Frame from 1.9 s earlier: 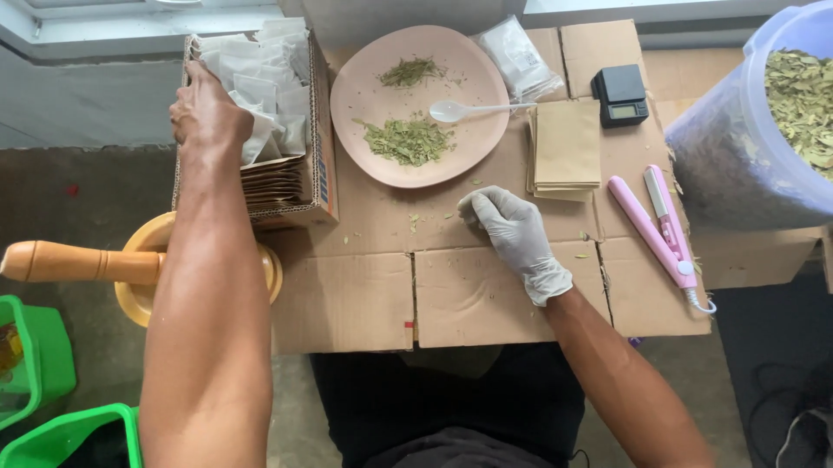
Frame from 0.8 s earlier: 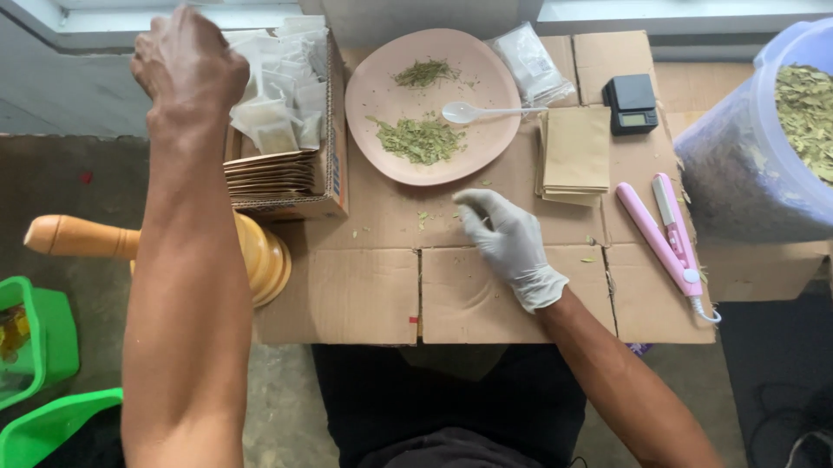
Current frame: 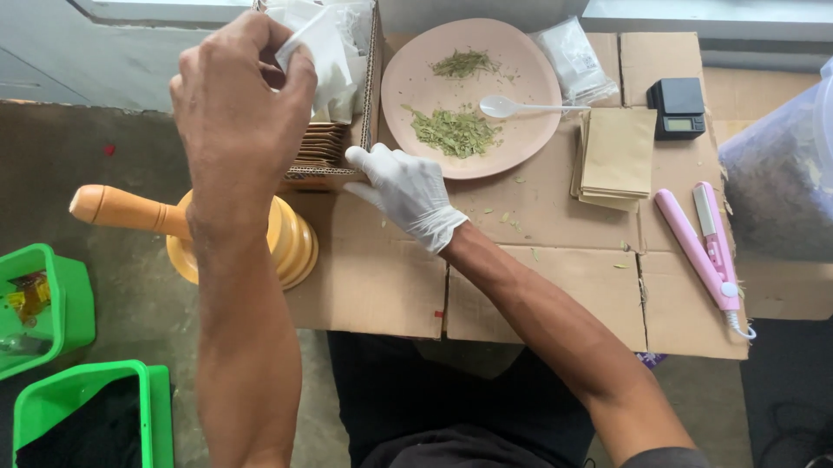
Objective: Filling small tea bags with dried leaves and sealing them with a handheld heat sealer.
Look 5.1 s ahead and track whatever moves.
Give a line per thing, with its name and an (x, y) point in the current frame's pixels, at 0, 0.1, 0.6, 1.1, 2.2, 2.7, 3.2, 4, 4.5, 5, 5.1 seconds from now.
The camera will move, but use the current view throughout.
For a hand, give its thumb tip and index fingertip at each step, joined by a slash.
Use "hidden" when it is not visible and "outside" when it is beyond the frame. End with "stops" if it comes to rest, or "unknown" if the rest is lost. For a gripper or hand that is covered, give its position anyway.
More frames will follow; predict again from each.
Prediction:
white filled tea bag: (306, 42) (315, 53) (491, 187) (518, 206) (509, 210) (543, 230) (546, 227) (539, 226) (536, 217) (519, 205) (518, 205)
left hand: (295, 53)/(294, 70) (307, 57)/(303, 77) (483, 187)/(491, 166) (524, 215)/(530, 169) (522, 233)/(505, 212) (525, 241)/(524, 167) (524, 223)/(520, 160) (534, 238)/(541, 174) (526, 233)/(523, 156) (511, 218)/(501, 149) (511, 217)/(499, 146)
right hand: (346, 183)/(354, 158) (347, 184)/(352, 157) (555, 175)/(562, 134) (528, 203)/(527, 196) (517, 199)/(528, 194) (540, 208)/(545, 203) (551, 206)/(556, 202) (534, 211)/(535, 201) (579, 191)/(586, 180) (664, 249)/(723, 230) (673, 251)/(720, 233)

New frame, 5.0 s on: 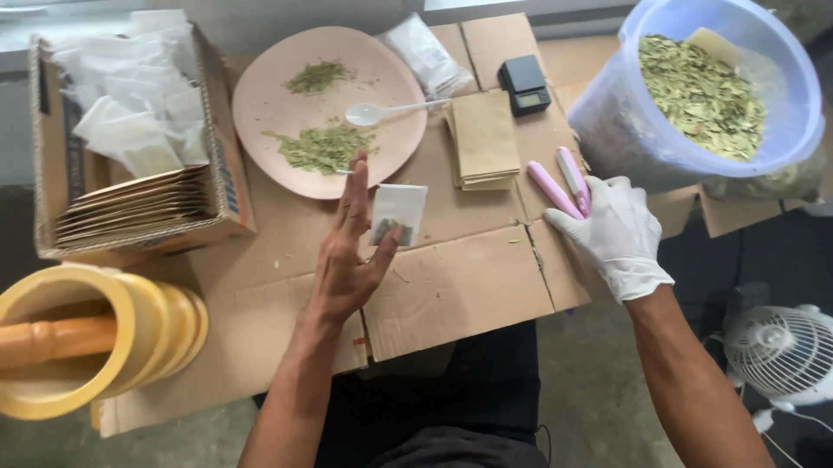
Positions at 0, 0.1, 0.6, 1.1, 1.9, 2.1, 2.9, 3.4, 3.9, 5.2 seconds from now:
white filled tea bag: (398, 214) (397, 215) (408, 223) (411, 234) (412, 235) (411, 235) (398, 228) stops
pink handheld heat sealer: (574, 200) (574, 201) (520, 208) (464, 218) (457, 217) (456, 217) (437, 212) stops
left hand: (396, 228)/(362, 164) (396, 227)/(359, 162) (407, 234)/(370, 171) (418, 244)/(388, 174) (416, 243)/(390, 175) (416, 241)/(391, 173) (398, 231)/(381, 163) stops
right hand: (543, 217)/(585, 186) (552, 216)/(584, 190) (517, 223)/(514, 216) (454, 236)/(453, 200) (450, 228)/(447, 205) (448, 228)/(444, 206) (433, 214)/(426, 200) stops

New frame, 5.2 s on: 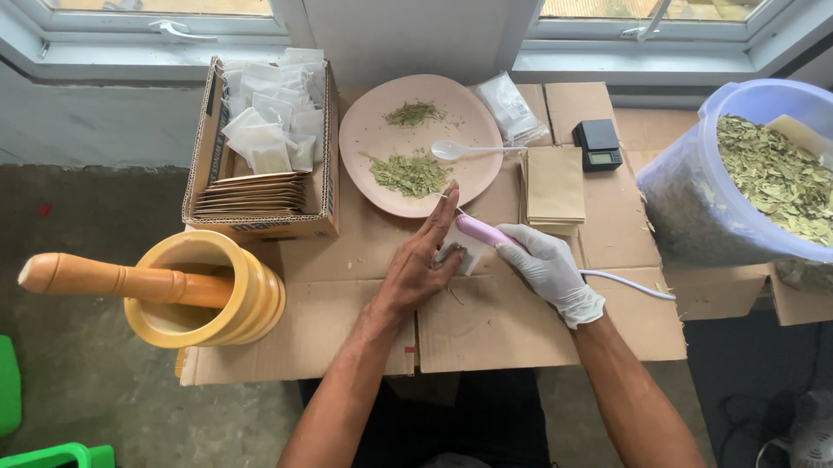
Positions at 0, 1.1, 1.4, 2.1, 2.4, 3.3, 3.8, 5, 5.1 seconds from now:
pink handheld heat sealer: (502, 239) (502, 235) (504, 234) (505, 235) (505, 224) (494, 222) (500, 220) (522, 218) (530, 217)

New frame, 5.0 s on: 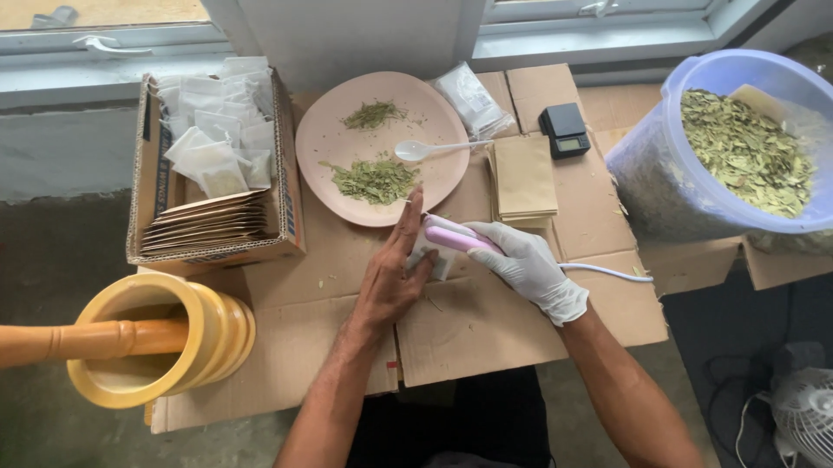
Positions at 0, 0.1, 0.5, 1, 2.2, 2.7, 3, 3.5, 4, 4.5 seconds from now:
pink handheld heat sealer: (476, 243) (481, 243) (607, 183) (621, 208) (605, 219) stops
brown paper envelope: (525, 174) (525, 174) (525, 174) (525, 174) (525, 174) (525, 174) (526, 178) (538, 160) (564, 122) (460, 237)
left hand: (435, 254)/(422, 193) (435, 255)/(420, 194) (429, 248)/(410, 191) (429, 250)/(411, 192) (428, 248)/(407, 190) (427, 247)/(407, 191) (427, 247)/(407, 191) (426, 248)/(405, 192) (430, 252)/(405, 191) (429, 253)/(394, 179)
right hand: (466, 251)/(464, 224) (468, 251)/(467, 222) (593, 204)/(612, 170) (601, 211)/(635, 194) (560, 216)/(553, 183) (525, 228)/(523, 211) (531, 223)/(527, 209) (557, 184)/(552, 178) (602, 122)/(597, 113) (469, 217)/(464, 198)

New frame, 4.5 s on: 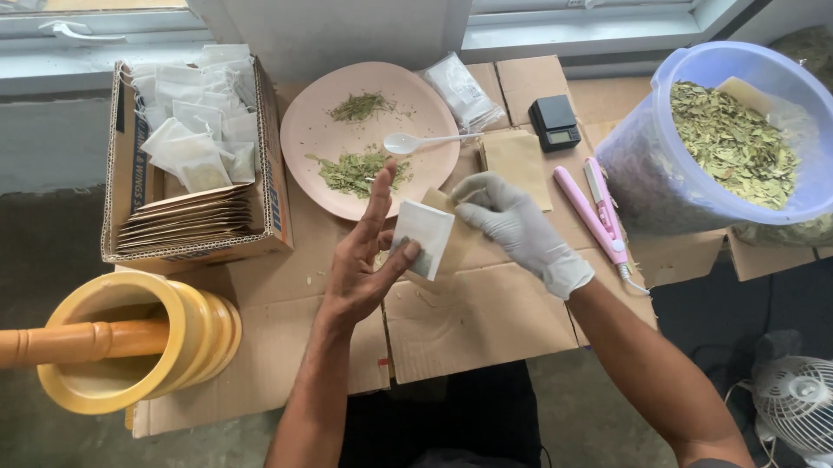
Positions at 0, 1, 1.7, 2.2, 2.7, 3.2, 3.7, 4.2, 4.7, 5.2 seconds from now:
white filled tea bag: (422, 239) (440, 247) (467, 237) (467, 256) (459, 258) (469, 262) (464, 274) (459, 254) (454, 232) (448, 210)
brown paper envelope: (452, 231) (434, 262) (432, 278) (431, 239) (441, 235) (444, 254) (443, 267) (434, 268) (436, 260) (431, 257)
left hand: (421, 248)/(385, 172) (436, 264)/(417, 186) (425, 267)/(374, 159) (433, 243)/(413, 161) (440, 255)/(448, 226) (454, 284)/(452, 236) (440, 299)/(469, 208) (427, 296)/(460, 204) (434, 279)/(452, 198) (446, 274)/(428, 190)
right hand: (461, 211)/(456, 192) (444, 231)/(445, 220) (463, 235)/(445, 230) (459, 235)/(464, 247) (424, 247)/(442, 254) (442, 242)/(453, 257) (447, 263)/(443, 253) (443, 272)/(444, 260) (458, 261)/(451, 247) (443, 238)/(451, 216)

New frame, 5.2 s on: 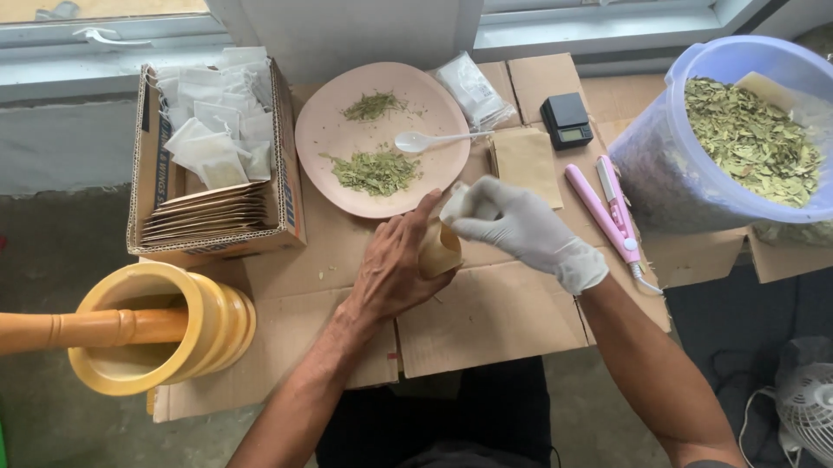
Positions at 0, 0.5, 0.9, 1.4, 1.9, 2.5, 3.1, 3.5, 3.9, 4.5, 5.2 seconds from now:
white filled tea bag: (457, 205) (468, 214) (457, 215) (459, 223) (454, 223) (452, 220) (440, 226) (434, 227) (427, 235) (414, 236) (412, 228)
brown paper envelope: (439, 251) (438, 251) (432, 248) (432, 247) (430, 246) (429, 246) (424, 243) (412, 243) (409, 242) (402, 239) (403, 236)
left hand: (455, 268)/(437, 185) (458, 268)/(427, 186) (449, 260)/(419, 188) (446, 260)/(415, 190) (441, 254)/(416, 192) (442, 258)/(409, 190) (437, 254)/(408, 191) (430, 252)/(402, 194) (430, 248)/(403, 193) (426, 241)/(401, 193) (430, 233)/(391, 185)
right hand: (452, 233)/(460, 211) (466, 220)/(464, 195) (446, 226)/(450, 170) (451, 232)/(456, 218) (442, 233)/(449, 217) (438, 230)/(435, 218) (433, 239)/(424, 222) (428, 250)/(412, 226) (421, 258)/(402, 232) (418, 257)/(412, 235) (418, 245)/(409, 221)

